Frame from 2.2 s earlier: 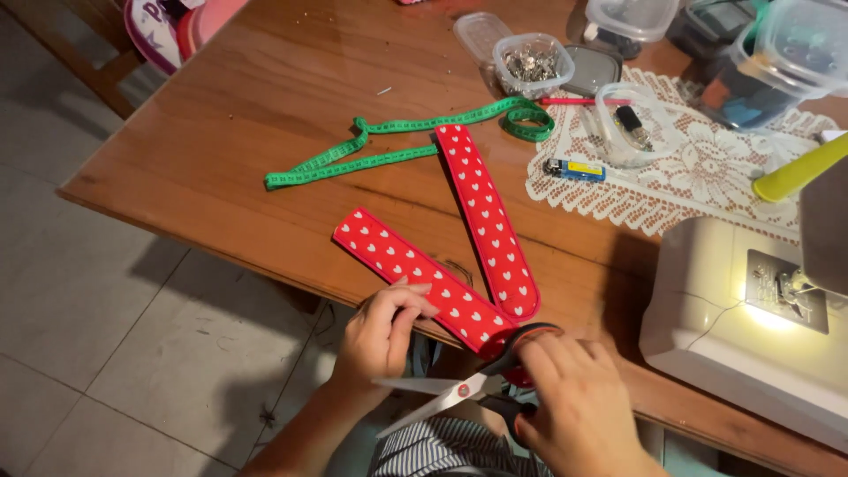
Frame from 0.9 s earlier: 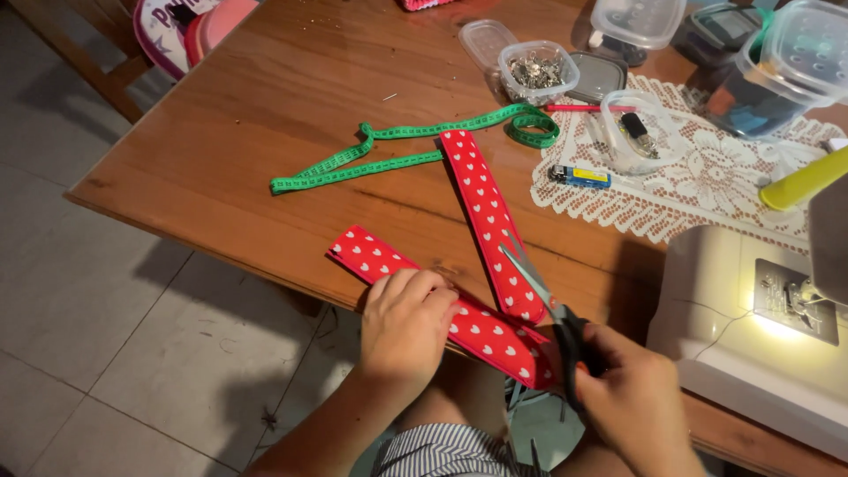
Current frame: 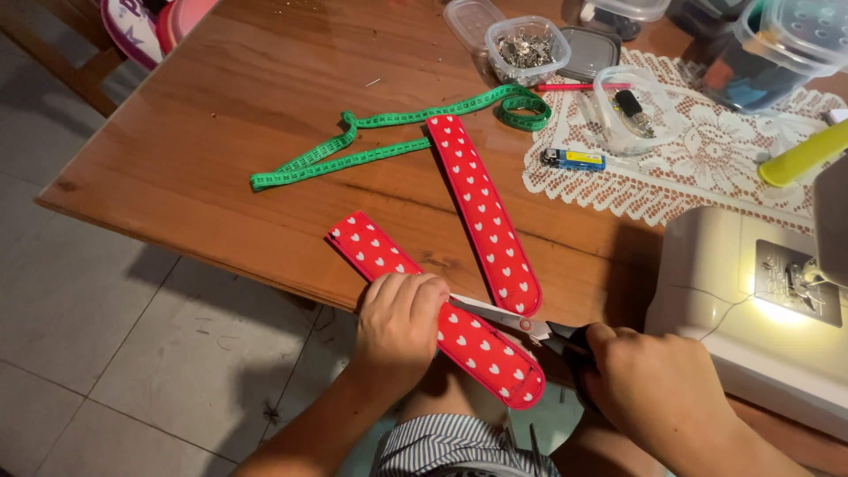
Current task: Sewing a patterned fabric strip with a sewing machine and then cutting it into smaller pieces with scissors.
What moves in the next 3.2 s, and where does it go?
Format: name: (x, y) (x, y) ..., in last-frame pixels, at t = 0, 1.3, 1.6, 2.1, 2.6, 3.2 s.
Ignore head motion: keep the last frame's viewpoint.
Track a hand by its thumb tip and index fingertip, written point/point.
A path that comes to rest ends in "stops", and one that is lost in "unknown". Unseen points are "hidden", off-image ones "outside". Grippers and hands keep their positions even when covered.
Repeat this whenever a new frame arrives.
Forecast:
black-handled scissors: (541, 330) (586, 364) (575, 392) (533, 448) (475, 436) (467, 429)
red heart-patterned fabric strip: (437, 313) (436, 312) (432, 312) (423, 319) (420, 320) (426, 315)
left hand: (435, 290)/(441, 293) (486, 341)/(491, 329) (493, 339)/(492, 335) (495, 328)/(488, 330) (482, 328)/(484, 331) (481, 330)/(483, 331)
right hand: (590, 368)/(609, 353) (572, 410)/(591, 428) (545, 422)/(562, 443) (540, 444)/(534, 396) (523, 408)/(512, 396) (523, 405)/(509, 394)

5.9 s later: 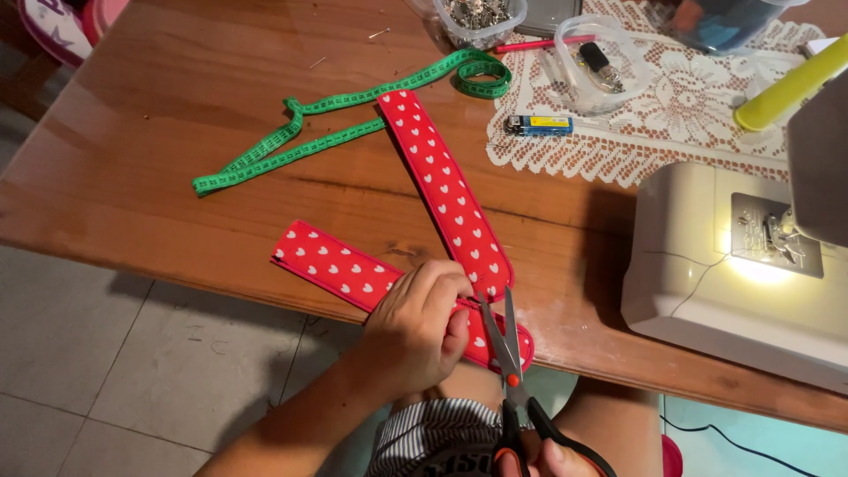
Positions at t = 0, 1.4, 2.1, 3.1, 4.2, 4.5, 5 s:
black-handled scissors: (514, 390) (537, 411) (575, 357) (564, 347) (550, 371) (544, 411) (549, 403)
red heart-patterned fabric strip: (403, 294) (408, 296) (411, 302) (413, 307) (398, 314) stops
left hand: (457, 309)/(466, 292) (477, 309)/(478, 306) (473, 307)/(479, 305) (475, 307)/(481, 307) (453, 393)/(455, 356) (465, 392)/(458, 355) (460, 361)/(452, 356)
right hand: (550, 439)/(504, 455) (534, 471)/outside (632, 401)/(662, 400) (643, 376)/(654, 391) (607, 418)/(629, 417) (548, 472)/outside (554, 452)/(570, 458)

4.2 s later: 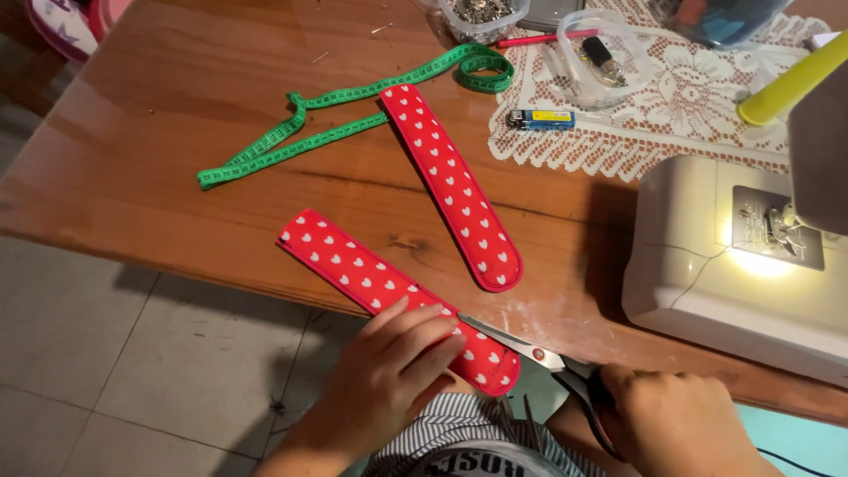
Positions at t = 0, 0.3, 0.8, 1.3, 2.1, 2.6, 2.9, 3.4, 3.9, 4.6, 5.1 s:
black-handled scissors: (551, 360) (545, 398) (550, 391) (558, 378) (572, 373) (570, 363) (571, 360) (598, 359) (555, 379) (574, 379) (591, 407)
red heart-patterned fabric strip: (400, 299) (405, 298) (403, 296) (406, 294) (412, 294) (410, 294) (410, 294) (410, 294) (415, 300) (410, 309) (411, 340)
left hand: (455, 377)/(456, 340) (466, 377)/(460, 341) (462, 345)/(453, 341) (464, 333)/(473, 325) (465, 313)/(468, 322) (462, 313)/(466, 322) (464, 313)/(466, 323) (464, 308)/(466, 313) (441, 313)/(448, 316) (367, 366)/(375, 358) (379, 314)/(405, 301)
right hand: (608, 406)/(629, 405) (549, 457)/(599, 468) (555, 439)/(570, 445) (614, 427)/(621, 410) (635, 417)/(651, 409) (645, 388)/(658, 400) (644, 391)/(659, 400) (653, 413)/(659, 387) (506, 393)/(524, 382) (502, 400)/(521, 400) (527, 429)/(542, 434)

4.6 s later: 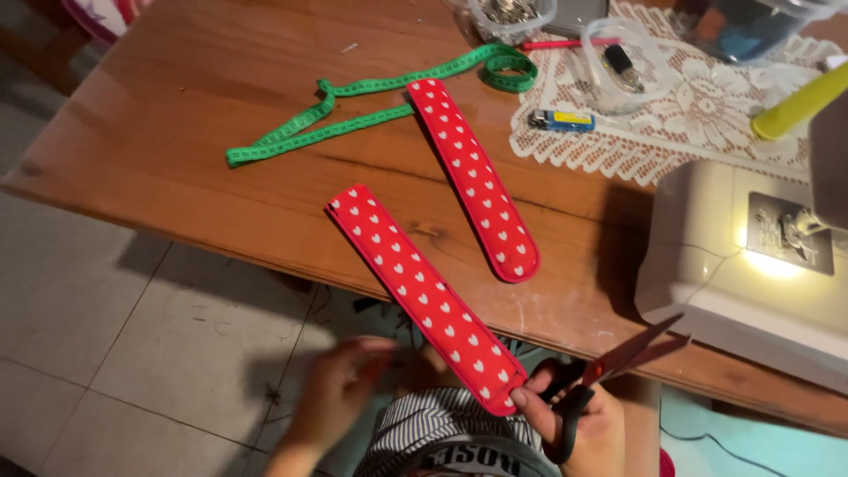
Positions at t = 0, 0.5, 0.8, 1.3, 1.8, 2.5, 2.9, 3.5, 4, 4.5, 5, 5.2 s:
black-handled scissors: (587, 376) (601, 408) (639, 399) (648, 367) (623, 332) (599, 363) (622, 361) (561, 369) (528, 235) (586, 207) (586, 196) (580, 198)
red heart-patterned fabric strip: (428, 301) (430, 328) (419, 309) (494, 358) (513, 390) (511, 378) (444, 336) (415, 259) (443, 199) (441, 201) (449, 196) (449, 196)
left hand: (385, 353)/(391, 346) (405, 300)/(428, 290) (386, 277)/(409, 267) (511, 359)/(533, 356) (506, 370)/(511, 355) (486, 343)/(493, 314) (437, 301)/(451, 295) (367, 189)/(374, 183) (409, 125)/(387, 80) (519, 247)/(534, 209) (394, 113)/(406, 99) (420, 134)/(423, 124)
right hand: (514, 394)/(533, 395) (537, 424)/(551, 430) (552, 417)/(562, 420) (556, 381)/(567, 347) (525, 361)/(536, 343) (518, 362)/(542, 376) (517, 371)/(525, 330) (513, 342)/(527, 313) (503, 262)/(528, 235) (560, 251)/(568, 218) (561, 254)/(582, 236) (561, 256)/(580, 234)

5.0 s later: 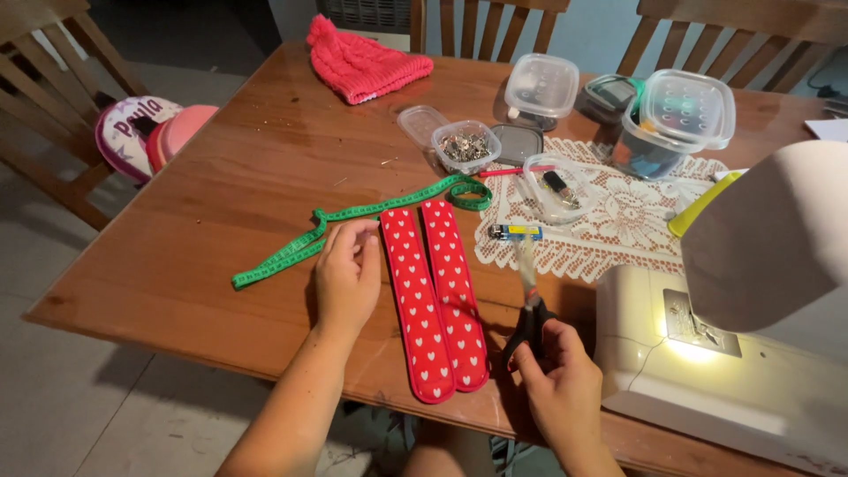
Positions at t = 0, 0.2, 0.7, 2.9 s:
black-handled scissors: (531, 297) (526, 299) (502, 309) (538, 310)
red heart-patterned fabric strip: (417, 302) (417, 302) (408, 303) (415, 285)
left hand: (368, 239)/(378, 228) (390, 252)/(393, 244) (467, 366)/(475, 338) unknown
right hand: (521, 348)/(538, 329) (520, 350)/(535, 328) (510, 359)/(531, 334) (566, 428)/(566, 416)

